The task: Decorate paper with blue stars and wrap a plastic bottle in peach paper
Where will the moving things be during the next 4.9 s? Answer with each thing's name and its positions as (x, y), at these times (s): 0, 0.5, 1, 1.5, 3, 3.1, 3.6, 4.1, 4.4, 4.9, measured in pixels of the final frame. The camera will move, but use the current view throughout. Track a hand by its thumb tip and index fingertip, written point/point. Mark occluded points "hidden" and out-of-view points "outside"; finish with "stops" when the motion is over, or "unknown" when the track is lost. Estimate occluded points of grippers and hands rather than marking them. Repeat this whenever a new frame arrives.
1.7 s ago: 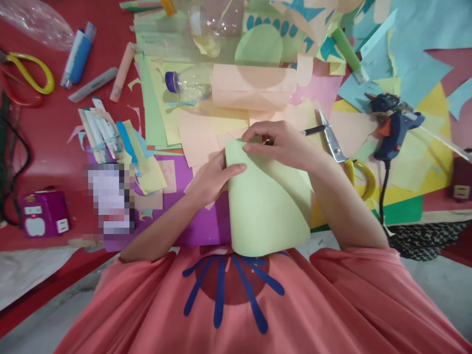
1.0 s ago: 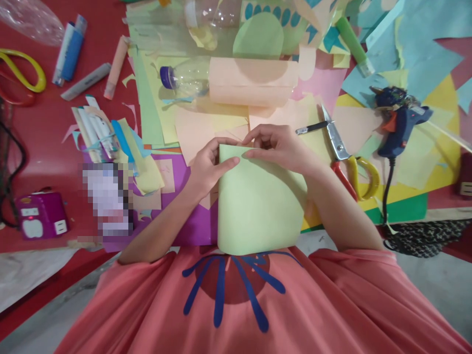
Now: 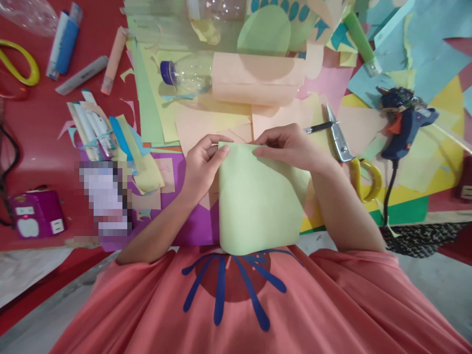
left hand: (234, 144)/(229, 146) (228, 140)/(229, 142) (224, 140)/(228, 141) (220, 135)/(224, 142) (232, 145)/(232, 152) (233, 147)/(232, 145) (221, 150)/(217, 154) (221, 149)/(217, 155) stops

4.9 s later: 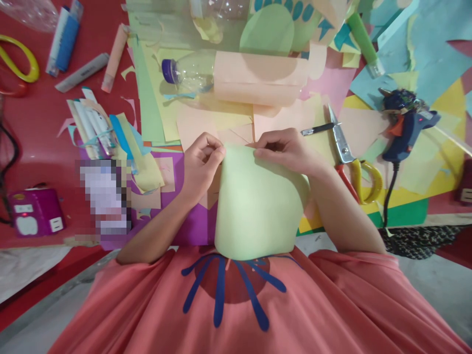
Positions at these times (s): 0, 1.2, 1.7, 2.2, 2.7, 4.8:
large light green paper sheet: (259, 203) (260, 194) (259, 189) (260, 188) (258, 192) outside
left hand: (225, 148)/(218, 158) (234, 144)/(221, 158) (228, 149)/(222, 157) (227, 151)/(222, 157) (230, 160)/(222, 167) (237, 192)/(244, 172)
right hand: (252, 154)/(261, 162) (258, 144)/(268, 152) (265, 138)/(271, 147) (266, 136)/(272, 143) (271, 140)/(275, 149) (315, 188)/(310, 165)

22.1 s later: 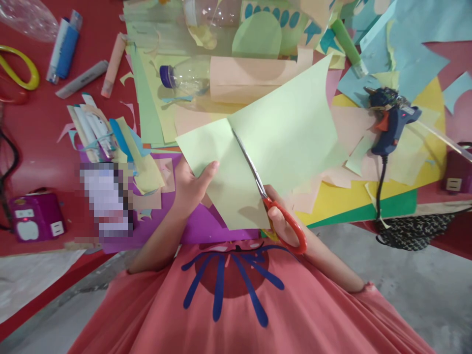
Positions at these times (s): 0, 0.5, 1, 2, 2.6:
large light green paper sheet: (271, 148) (274, 148) (274, 147) (298, 127) (298, 127)
scissors with red and yellow handles: hidden (268, 195) (275, 192) (287, 186) (309, 163)
left hand: (219, 161)/(205, 151) (221, 163)/(208, 153) (221, 163)/(209, 155) (188, 146)/(178, 141) (193, 143)/(188, 142)

